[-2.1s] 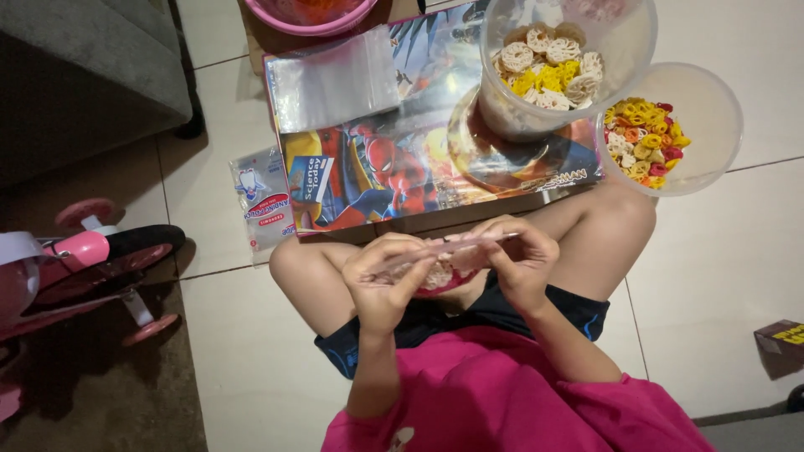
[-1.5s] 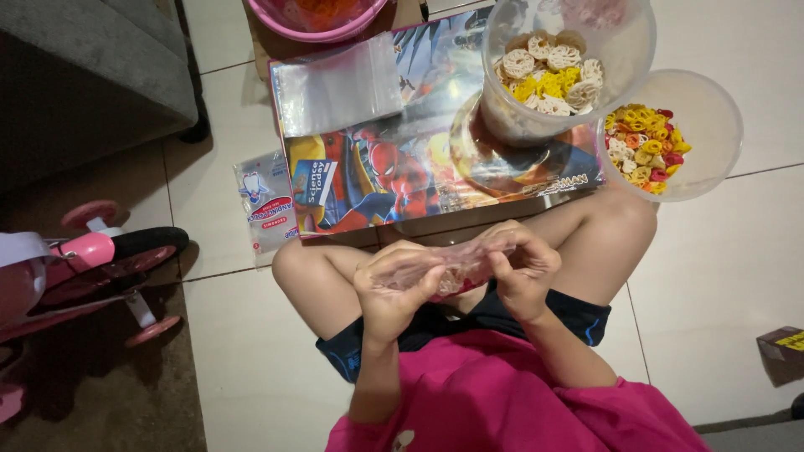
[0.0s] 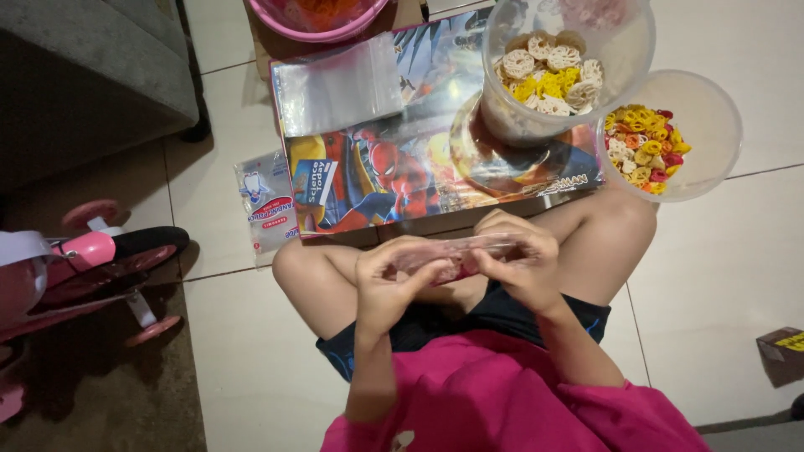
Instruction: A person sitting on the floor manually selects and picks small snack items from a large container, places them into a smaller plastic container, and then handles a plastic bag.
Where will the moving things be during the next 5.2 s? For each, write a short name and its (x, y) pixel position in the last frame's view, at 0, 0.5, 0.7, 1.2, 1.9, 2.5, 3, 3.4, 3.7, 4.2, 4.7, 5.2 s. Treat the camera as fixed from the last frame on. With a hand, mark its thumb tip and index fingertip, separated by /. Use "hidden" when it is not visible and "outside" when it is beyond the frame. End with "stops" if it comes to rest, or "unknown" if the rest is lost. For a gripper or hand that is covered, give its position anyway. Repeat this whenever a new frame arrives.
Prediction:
clear zip bag of red and white crackers: (452, 261) (452, 259) (455, 261) (456, 258) (442, 250) (410, 242) outside outside outside outside stops
clear plastic zip bag: hidden hidden hidden hidden hidden hidden hidden hidden hidden (332, 93) (362, 161) (408, 241)
left hand: (453, 264)/(447, 251) (449, 259)/(442, 253) (452, 263)/(443, 247) (430, 250)/(433, 254) (405, 243)/(404, 241) (365, 236)/(362, 224) (402, 208)/(376, 178) (410, 214)/(384, 181) (410, 218)/(384, 184) (407, 214)/(380, 181) (409, 228)/(336, 198) (459, 272)/(393, 196)
right hand: (470, 247)/(472, 247) (460, 255)/(464, 252) (466, 257)/(474, 254) (461, 256)/(468, 251) (486, 236)/(495, 234) (436, 260)/(454, 230) outside unknown

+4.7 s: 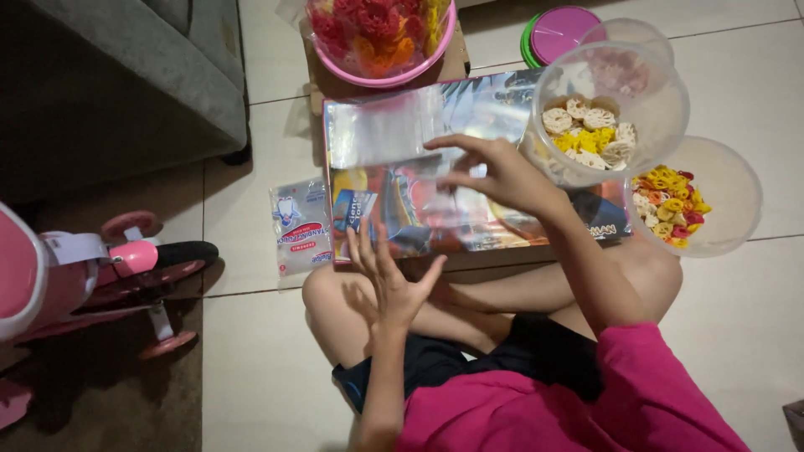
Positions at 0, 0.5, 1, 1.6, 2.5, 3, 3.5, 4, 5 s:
clear plastic zip bag: (417, 191) (451, 267) (491, 288) (492, 291) (484, 288) (476, 281) (474, 280) (468, 261) (461, 261)
left hand: (444, 256)/(385, 223) (493, 301)/(442, 224) (516, 339)/(461, 233) (525, 313)/(494, 252) (477, 304)/(461, 236) (507, 331)/(492, 241) (491, 306)/(468, 242) (498, 287)/(446, 221) (489, 284)/(443, 222)
right hand: (440, 184)/(424, 149) (493, 277)/(477, 226) (488, 288)/(508, 256) (511, 291)/(493, 277) (514, 292)/(497, 263) (520, 290)/(475, 275) (555, 232)/(542, 219) (567, 147)/(560, 145) (628, 164)/(581, 136)

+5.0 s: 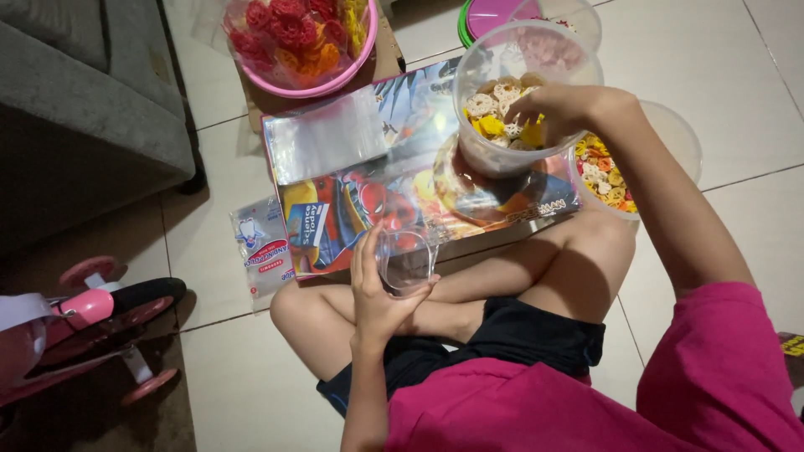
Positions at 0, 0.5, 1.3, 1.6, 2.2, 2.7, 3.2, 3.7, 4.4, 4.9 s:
clear plastic zip bag: (407, 261) (407, 264) (393, 278) (397, 267) (382, 277) (402, 284) (401, 280) (403, 278) (406, 283) (382, 283)
white lattice cracker: hidden (544, 99) (399, 270) (395, 271) (390, 272) hidden hidden hidden hidden hidden
white lattice cracker: hidden hidden hidden hidden hidden (475, 167) (409, 291) hidden hidden hidden
left hand: (439, 279)/(383, 226) (439, 283)/(381, 228) (428, 263)/(349, 258) (414, 278)/(364, 247) (435, 277)/(337, 250) (445, 269)/(356, 267) (440, 277)/(359, 261) (444, 263)/(356, 256) (453, 269)/(374, 258) (418, 285)/(335, 277)
right hand: (562, 143)/(516, 122) (561, 125)/(534, 102) (425, 282)/(414, 273) (399, 293)/(378, 275) (515, 104)/(498, 100) (501, 168)/(494, 149) (433, 278)/(432, 264) (527, 95)/(530, 97) (433, 284)/(403, 250) (456, 156)/(442, 148)

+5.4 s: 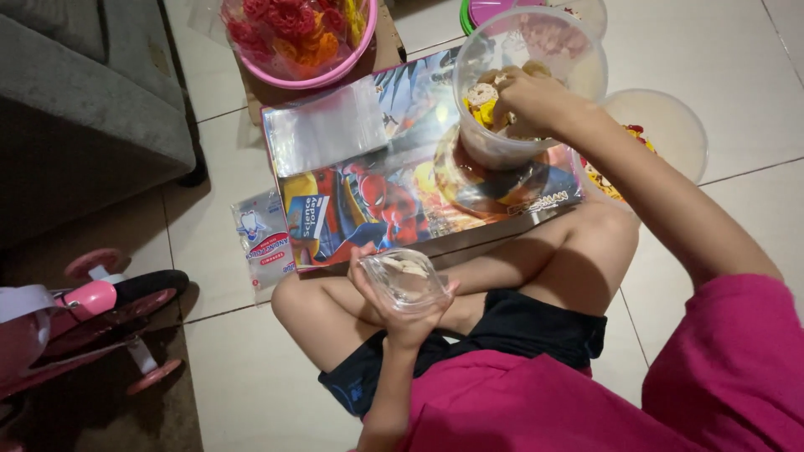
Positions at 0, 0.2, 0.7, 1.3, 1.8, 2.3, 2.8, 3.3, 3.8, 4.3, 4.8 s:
clear plastic zip bag: (404, 279) (411, 275) (420, 286) (419, 286) (416, 282) (418, 285) (396, 282) (412, 288) (417, 283) (421, 282) (418, 289)
white lattice cracker: hidden (515, 119) (483, 119) (420, 284) hidden hidden hidden hidden hidden hidden hidden
left hand: (457, 282)/(361, 251) (460, 281)/(366, 249) (467, 276)/(372, 266) (463, 282)/(375, 266) (461, 271)/(372, 261) (460, 274)/(373, 268) (439, 268)/(341, 276) (462, 288)/(368, 259) (465, 287)/(372, 258) (469, 285)/(376, 255) (465, 296)/(390, 292)
right hand: (517, 128)/(503, 127) (522, 130)/(502, 126) (504, 129)/(503, 112) (478, 266)/(453, 259) (524, 129)/(506, 131) (485, 236)/(486, 214) (406, 254)/(404, 242) (504, 79)/(503, 76) (531, 78)/(513, 49) (503, 134)/(492, 127) (453, 296)/(447, 272)

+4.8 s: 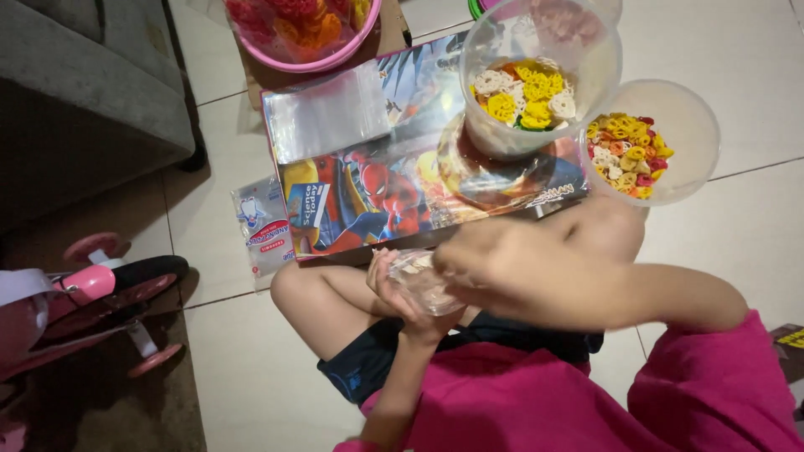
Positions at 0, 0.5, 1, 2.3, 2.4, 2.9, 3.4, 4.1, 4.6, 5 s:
left hand: (468, 288)/(393, 283) (475, 279)/(383, 263) (468, 278)/(379, 260) (467, 276)/(380, 257) stops
right hand: (458, 289)/(452, 264) (487, 119)/(482, 107) (505, 79)/(502, 74) (488, 91)/(484, 69) (485, 93)/(494, 71) (520, 75)/(525, 74) (471, 295)/(446, 261) (533, 89)/(506, 88) (531, 91)/(518, 86) (523, 77)/(530, 55)

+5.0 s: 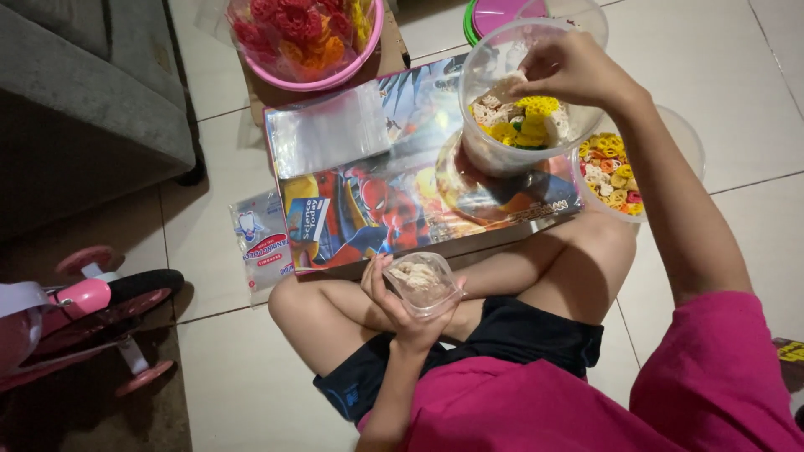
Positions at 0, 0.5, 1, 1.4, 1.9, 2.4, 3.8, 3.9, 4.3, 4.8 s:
white lattice cracker: hidden hidden hidden hidden hidden hidden (482, 101) (459, 160) (438, 218) (416, 279)
left hand: (463, 282)/(382, 261) (472, 283)/(388, 261) (456, 279)/(363, 260) (454, 280)/(369, 260) (456, 277)/(377, 257) (464, 282)/(379, 264) (457, 277)/(375, 259) stops
right hand: (517, 97)/(524, 77) (437, 278)/(426, 254) (459, 171)/(443, 150) (497, 122)/(491, 92) (486, 132)/(480, 110) (396, 279)/(367, 253) (499, 107)/(477, 77) (478, 162)/(453, 128) (413, 281)/(393, 254) (524, 86)/(524, 75)

